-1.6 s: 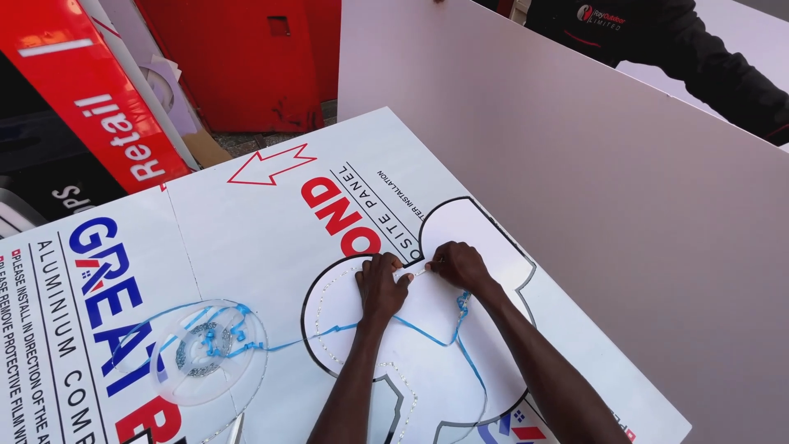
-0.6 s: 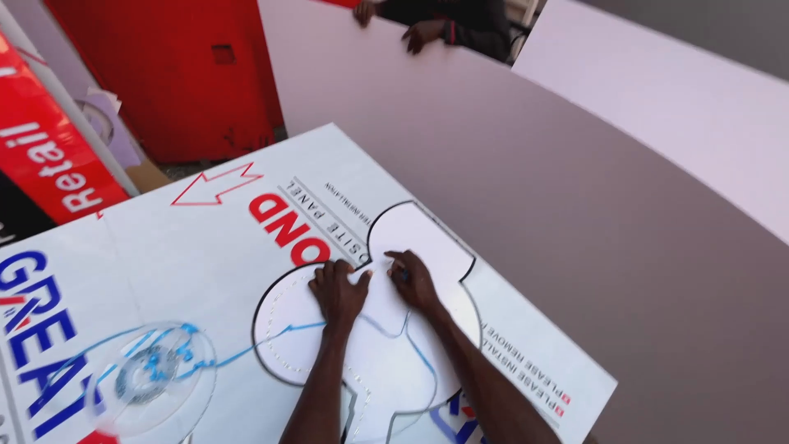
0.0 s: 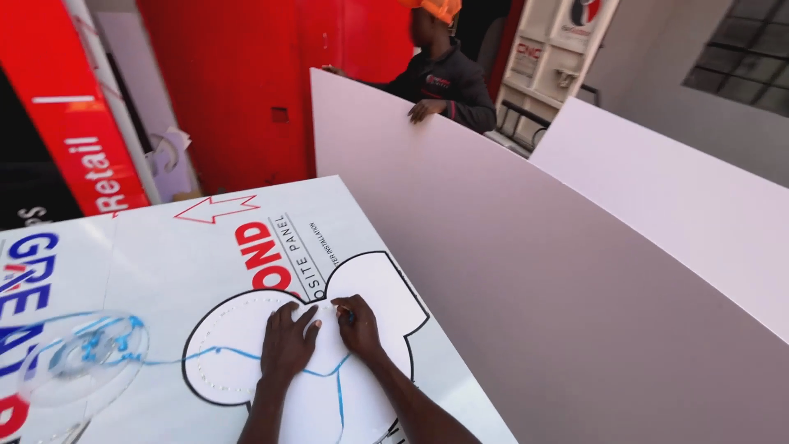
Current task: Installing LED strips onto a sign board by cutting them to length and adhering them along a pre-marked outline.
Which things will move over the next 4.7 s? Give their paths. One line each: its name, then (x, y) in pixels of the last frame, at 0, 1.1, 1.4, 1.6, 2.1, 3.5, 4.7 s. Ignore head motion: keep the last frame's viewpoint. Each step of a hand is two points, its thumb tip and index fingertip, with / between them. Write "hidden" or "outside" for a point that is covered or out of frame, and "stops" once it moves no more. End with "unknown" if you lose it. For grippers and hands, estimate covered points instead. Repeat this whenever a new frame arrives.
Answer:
white LED strip: (327, 307) (346, 313) (356, 317) (362, 327) (352, 324) (349, 309) (338, 303)
blue adhesive backing ribbon: (323, 374) (361, 359) (361, 352) (350, 371) (313, 391) (374, 320) (374, 320)
left hand: (316, 322)/(313, 305) (343, 327)/(328, 317) (364, 359)/(343, 334) (366, 423)/(340, 385) (368, 374)/(372, 374) (345, 312)/(346, 309) (341, 309)/(337, 300)
right hand: (343, 311)/(331, 300) (353, 306)/(345, 302) (358, 298)/(349, 300) (357, 296)/(351, 296) (358, 305)/(351, 301) (355, 303)/(352, 303) (346, 302)/(346, 301)

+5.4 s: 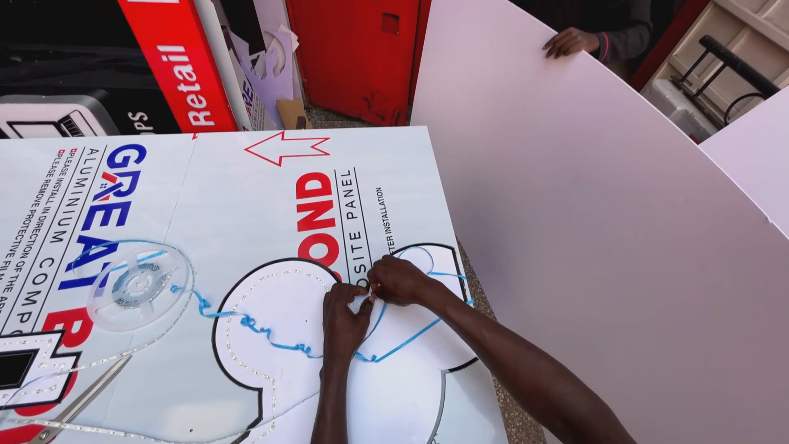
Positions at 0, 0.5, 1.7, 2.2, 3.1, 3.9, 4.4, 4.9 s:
white LED strip: (369, 291) (372, 294) (384, 276) (392, 275) (402, 266) (391, 267) stops
left hand: (369, 301)/(366, 294) (370, 300)/(365, 295) (383, 284)/(372, 282) (383, 280)/(372, 280) (384, 277)/(371, 278) (384, 275)/(387, 269) (383, 272)/(379, 257) (385, 269)/(379, 261)
right hand: (376, 294)/(379, 296) (380, 293)/(381, 273) (390, 282)/(382, 272) (408, 275)/(396, 271) (463, 269)/(461, 244) (403, 257)/(400, 257) (400, 260)/(398, 256) (395, 261)/(398, 257)

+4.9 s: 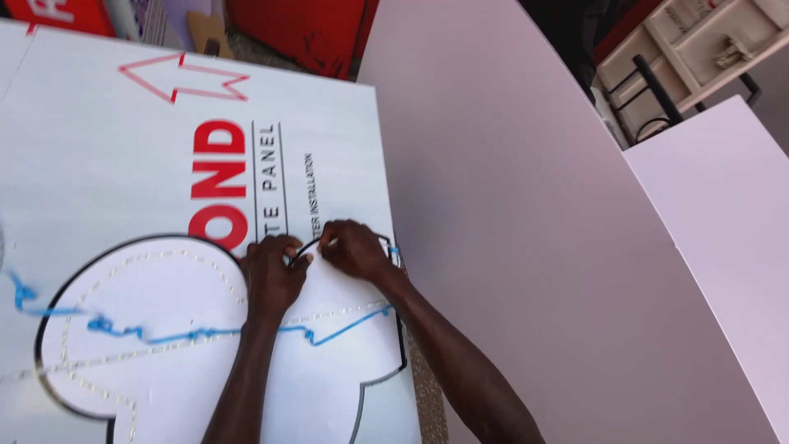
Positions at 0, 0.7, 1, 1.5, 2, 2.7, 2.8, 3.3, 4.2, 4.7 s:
white LED strip: (314, 250) (325, 249) (336, 246) (335, 245) (336, 244) (338, 242) (336, 244) (339, 243) (345, 246) (348, 245)
left hand: (305, 258)/(298, 248) (317, 254)/(305, 253) (320, 255)/(304, 252) (322, 250)/(307, 249) (316, 254)/(309, 249) (320, 249)/(311, 248) (322, 247)/(310, 248) (325, 245)/(308, 248) (335, 250)/(320, 251) (339, 248)/(328, 246)
right hand: (318, 250)/(323, 244) (331, 249)/(345, 256) (394, 220)/(387, 214) (358, 240)/(350, 239) (370, 240)/(356, 240) (354, 235)/(356, 238) (353, 237)/(356, 238) (349, 241)/(354, 240) (350, 245)/(356, 245) (354, 246)/(356, 244)

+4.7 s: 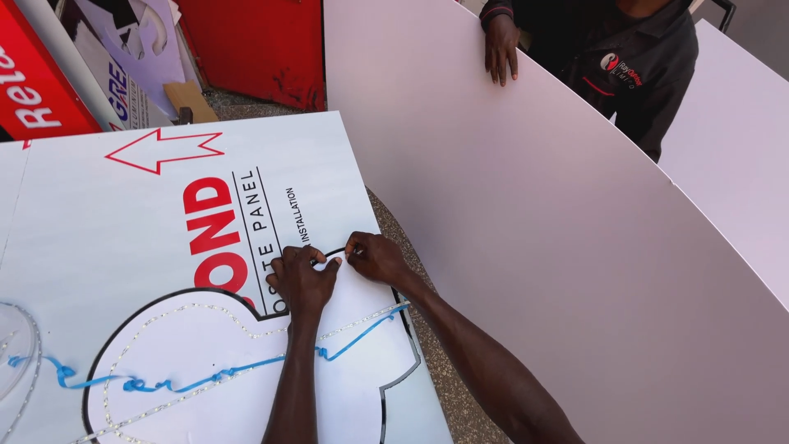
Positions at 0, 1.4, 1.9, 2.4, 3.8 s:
white LED strip: (343, 258) (362, 256) (370, 254) (372, 259) (365, 268)
left hand: (335, 263)/(324, 264) (352, 273)/(351, 259) (372, 278)/(364, 257) (368, 278)/(362, 260) (356, 255)/(356, 260)
right hand: (348, 258)/(350, 255) (376, 254)/(374, 253) (377, 252)/(375, 251) (374, 260)/(369, 260) (376, 271)/(366, 267)

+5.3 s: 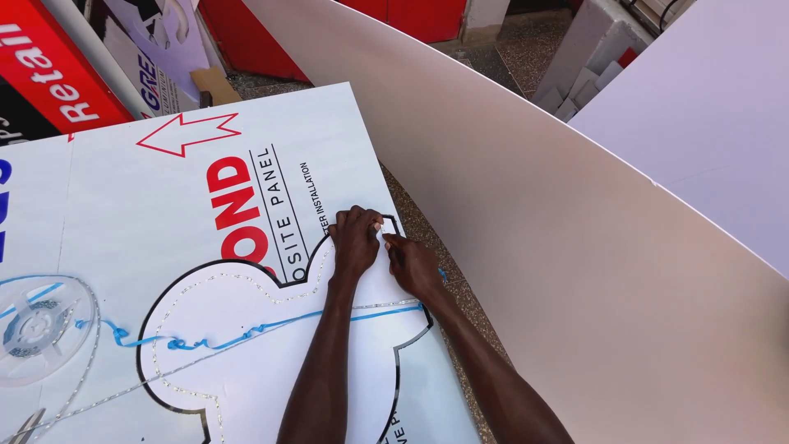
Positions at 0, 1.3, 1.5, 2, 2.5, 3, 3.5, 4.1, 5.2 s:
white LED strip: (381, 236) (381, 238) (382, 240) (384, 240) (389, 251) (395, 265) (396, 273) (396, 287) (395, 278)
blue adhesive backing ribbon: (313, 314) (313, 314) (313, 314) (313, 314) (313, 314) (313, 314) (313, 314) (423, 358) (426, 372)
left hand: (374, 226)/(380, 226) (377, 231)/(378, 230) (377, 230)/(378, 229) (378, 229)/(377, 229) (385, 234)/(378, 228) (390, 242)/(378, 228) (393, 258)/(375, 229) stops
right hand: (390, 243)/(383, 237) (390, 254)/(382, 243) (393, 254)/(382, 246) (392, 258)/(384, 248) (399, 280)/(391, 267) (399, 301)/(397, 278) (402, 304)/(397, 283) (404, 334)/(401, 343) (399, 320)/(400, 296)

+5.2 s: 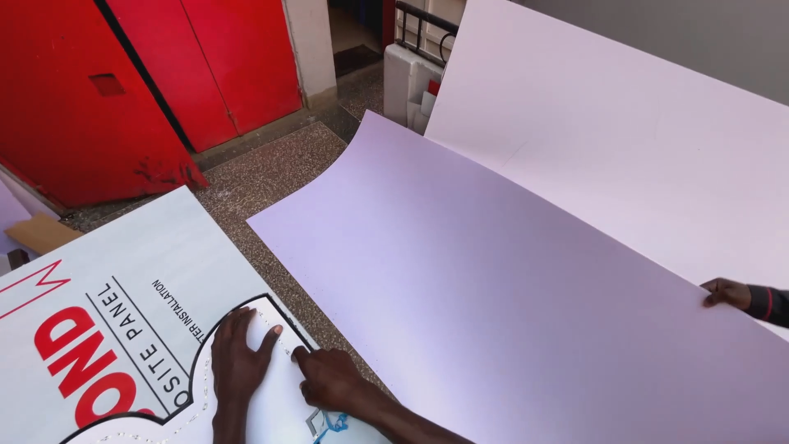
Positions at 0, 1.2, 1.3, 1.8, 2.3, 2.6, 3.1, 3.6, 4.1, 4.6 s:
white LED strip: (288, 347) (285, 345) (288, 343) (290, 341) (290, 356) (295, 360) (297, 362) (299, 366) (302, 367) (290, 342)
blue adhesive backing ribbon: (333, 422) (340, 429) (342, 429) (338, 430) (338, 436) outside (334, 432) (308, 437) outside outside
left hand: (276, 328)/(253, 311) (279, 334)/(259, 314) (281, 335)/(261, 312) (285, 337)/(263, 313) (289, 349)/(267, 316) (295, 353)/(268, 315) (296, 356)/(272, 320) (297, 361)/(271, 323) (291, 353)/(270, 318) (267, 332)/(259, 310)
right hand: (305, 385)/(300, 361) (292, 373)/(297, 362) (306, 368)/(301, 363) (303, 372)/(293, 349) (307, 384)/(293, 360) (310, 396)/(293, 352) (311, 390)/(302, 363) (309, 393)/(302, 371) (324, 397)/(312, 378) (312, 359)/(296, 344)

